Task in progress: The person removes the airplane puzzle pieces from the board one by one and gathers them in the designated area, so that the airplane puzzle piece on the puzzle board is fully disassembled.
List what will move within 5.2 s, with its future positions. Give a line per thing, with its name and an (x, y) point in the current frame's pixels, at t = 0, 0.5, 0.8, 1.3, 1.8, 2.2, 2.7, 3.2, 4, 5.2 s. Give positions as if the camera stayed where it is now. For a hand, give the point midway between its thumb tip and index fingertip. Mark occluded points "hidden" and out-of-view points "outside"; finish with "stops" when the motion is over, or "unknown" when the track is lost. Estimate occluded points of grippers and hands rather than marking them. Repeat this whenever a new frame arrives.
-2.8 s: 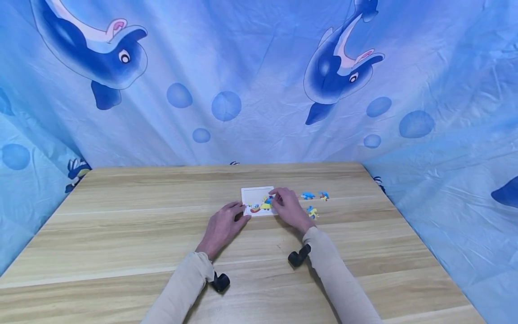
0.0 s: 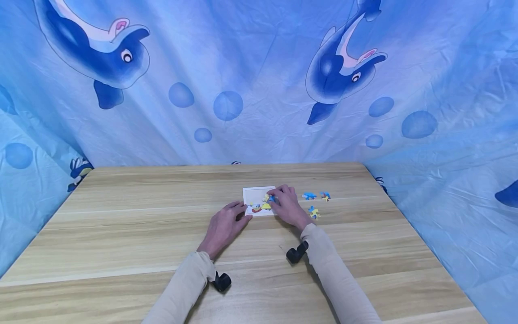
blue and yellow puzzle piece: (271, 198) (270, 199) (271, 199) (278, 199) (286, 200) (294, 200) (302, 201) (311, 203) (325, 207) (332, 212)
right hand: (264, 199) (264, 199) (264, 199) (271, 199) (281, 201) (288, 202) (298, 202) (308, 204) (322, 207) (331, 212)

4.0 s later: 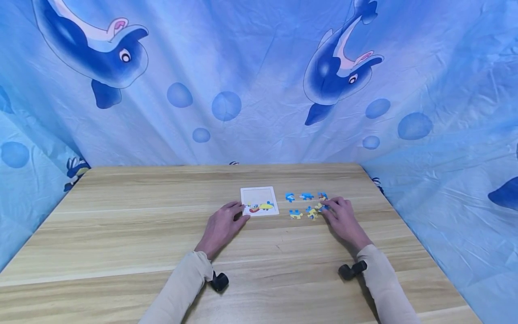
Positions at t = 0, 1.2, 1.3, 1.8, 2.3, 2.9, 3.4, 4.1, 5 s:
right hand: (319, 207) (328, 212) (328, 212) (325, 212) (326, 212) (328, 212) (325, 208) (305, 204) (279, 203)

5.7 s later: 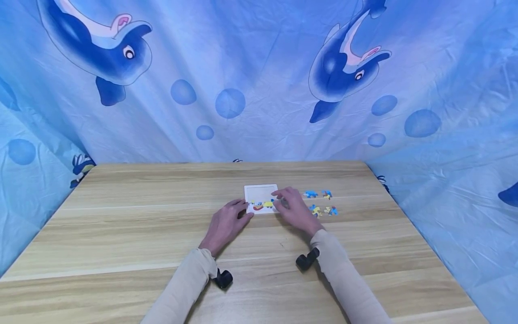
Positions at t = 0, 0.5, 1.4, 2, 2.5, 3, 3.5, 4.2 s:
right hand: (268, 200) (260, 201) (249, 204) (248, 205) (248, 205) (248, 203) (250, 201) (255, 202)

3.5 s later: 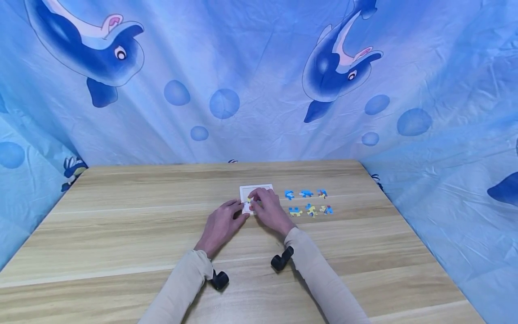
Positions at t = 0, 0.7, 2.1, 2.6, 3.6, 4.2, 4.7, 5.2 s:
white and red corner puzzle piece: (248, 207) (255, 206) (286, 218) (294, 221) (300, 229) stops
right hand: (245, 201) (251, 202) (283, 214) (290, 217) (297, 224) (297, 227) (298, 228) (299, 223)

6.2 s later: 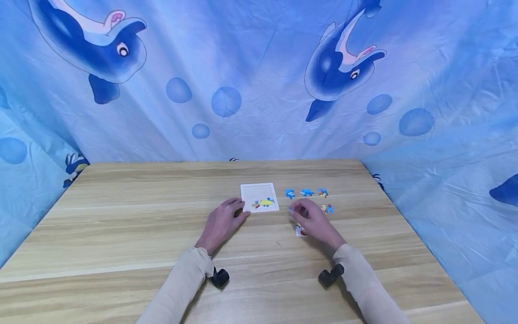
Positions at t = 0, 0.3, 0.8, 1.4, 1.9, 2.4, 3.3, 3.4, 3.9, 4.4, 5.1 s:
right hand: (287, 213) (279, 212) (268, 209) (259, 207) (255, 206) stops

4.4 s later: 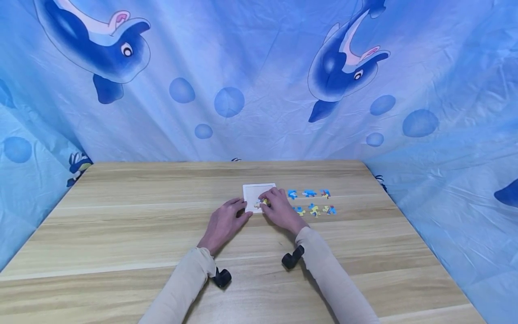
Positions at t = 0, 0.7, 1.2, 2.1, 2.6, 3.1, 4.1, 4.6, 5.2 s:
white multicolored edge puzzle piece: (260, 205) (261, 205) (267, 204) (282, 208) (295, 211) (304, 214) (315, 219) (320, 226) (322, 229)
right hand: (255, 204) (258, 203) (264, 203) (279, 206) (292, 209) (303, 212) (314, 217) (317, 224) (319, 226)

